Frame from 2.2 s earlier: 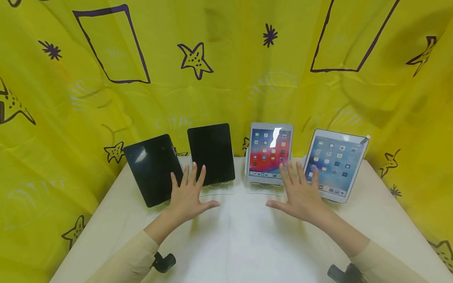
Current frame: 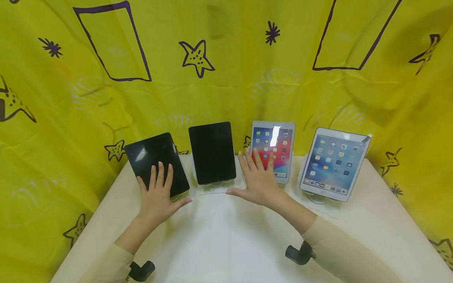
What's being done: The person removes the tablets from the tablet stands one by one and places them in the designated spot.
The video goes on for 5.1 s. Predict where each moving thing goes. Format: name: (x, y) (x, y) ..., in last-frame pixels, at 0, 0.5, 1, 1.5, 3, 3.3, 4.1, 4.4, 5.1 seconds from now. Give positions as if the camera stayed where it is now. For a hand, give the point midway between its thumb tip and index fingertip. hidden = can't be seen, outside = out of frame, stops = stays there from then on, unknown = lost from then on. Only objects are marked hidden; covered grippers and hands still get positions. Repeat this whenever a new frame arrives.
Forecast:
right hand: (236, 172) (225, 170) (212, 167) (198, 169) (178, 167) (178, 168) (179, 167) (180, 168) (186, 172)

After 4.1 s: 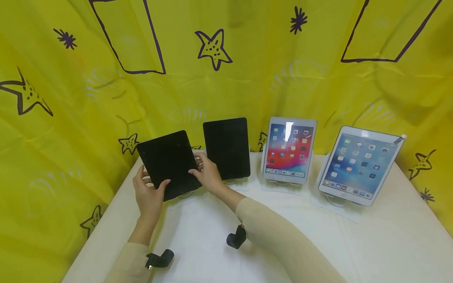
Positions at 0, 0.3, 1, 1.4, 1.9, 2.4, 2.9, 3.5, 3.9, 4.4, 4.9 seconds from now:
black tablet: (169, 165) (168, 166) (174, 169) (183, 178) (192, 191) (202, 213) (211, 232) (200, 236) (185, 234) (173, 230) (168, 230)
left hand: (159, 173) (159, 173) (161, 175) (170, 181) (177, 191) (186, 209) (194, 227) (186, 229) (174, 229) (161, 226) (157, 225)
right hand: (193, 164) (194, 165) (200, 169) (209, 178) (217, 190) (227, 211) (237, 230) (226, 235) (211, 235) (197, 233) (192, 232)

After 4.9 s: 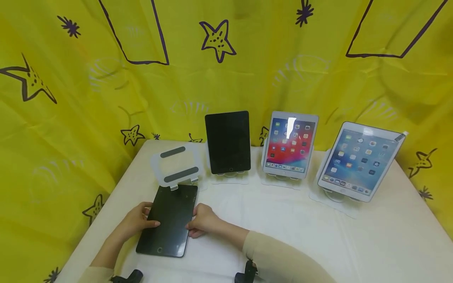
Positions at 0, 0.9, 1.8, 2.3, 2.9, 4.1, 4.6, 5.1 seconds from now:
left hand: (158, 215) (166, 211) (182, 186) (192, 181) (206, 170) (217, 152) (218, 145) (218, 146)
right hand: (192, 223) (197, 213) (219, 185) (230, 175) (244, 164) (247, 152) (246, 146) (247, 145)

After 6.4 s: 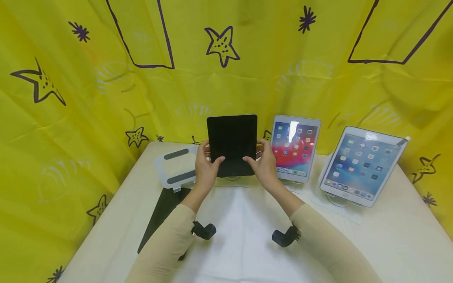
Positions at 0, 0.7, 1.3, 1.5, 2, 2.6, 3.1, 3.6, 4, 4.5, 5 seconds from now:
black tablet: (232, 146) (232, 153) (231, 171) (230, 176) (231, 195) (230, 212) (225, 225) (223, 226) (221, 226) stops
left hand: (221, 148) (218, 156) (216, 170) (216, 175) (214, 192) (214, 207) (211, 219) (208, 220) (207, 220) stops
right hand: (254, 148) (254, 157) (254, 175) (254, 180) (255, 198) (254, 215) (250, 227) (247, 229) (245, 229) (244, 230) (244, 224)

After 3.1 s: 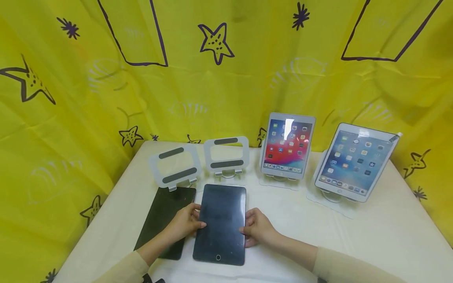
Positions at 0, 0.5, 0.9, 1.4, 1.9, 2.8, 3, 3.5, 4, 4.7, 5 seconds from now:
black tablet: (222, 224) (220, 224) (217, 224) (216, 222) (215, 224) (231, 227) stops
left hand: (207, 218) (204, 219) (203, 219) (203, 221) (200, 222) (211, 208) (216, 204) (226, 194) (234, 187) (252, 170) (260, 163)
right hand: (246, 225) (243, 227) (241, 227) (240, 228) (240, 222) (252, 207) (257, 200) (274, 187) (287, 181) (304, 172) (308, 166)

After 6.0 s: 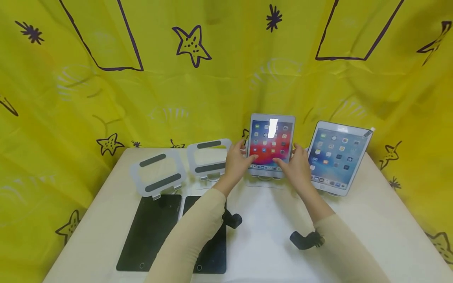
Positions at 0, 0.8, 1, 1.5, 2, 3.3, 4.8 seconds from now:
white tablet with red and blue screen: (270, 145) (271, 146) (272, 146) (273, 147) (274, 150) (268, 173) (259, 204)
left hand: (254, 147) (257, 146) (257, 147) (257, 148) (259, 151) (254, 173) (244, 203)
right hand: (289, 151) (287, 151) (287, 152) (288, 152) (291, 155) (287, 178) (281, 207)

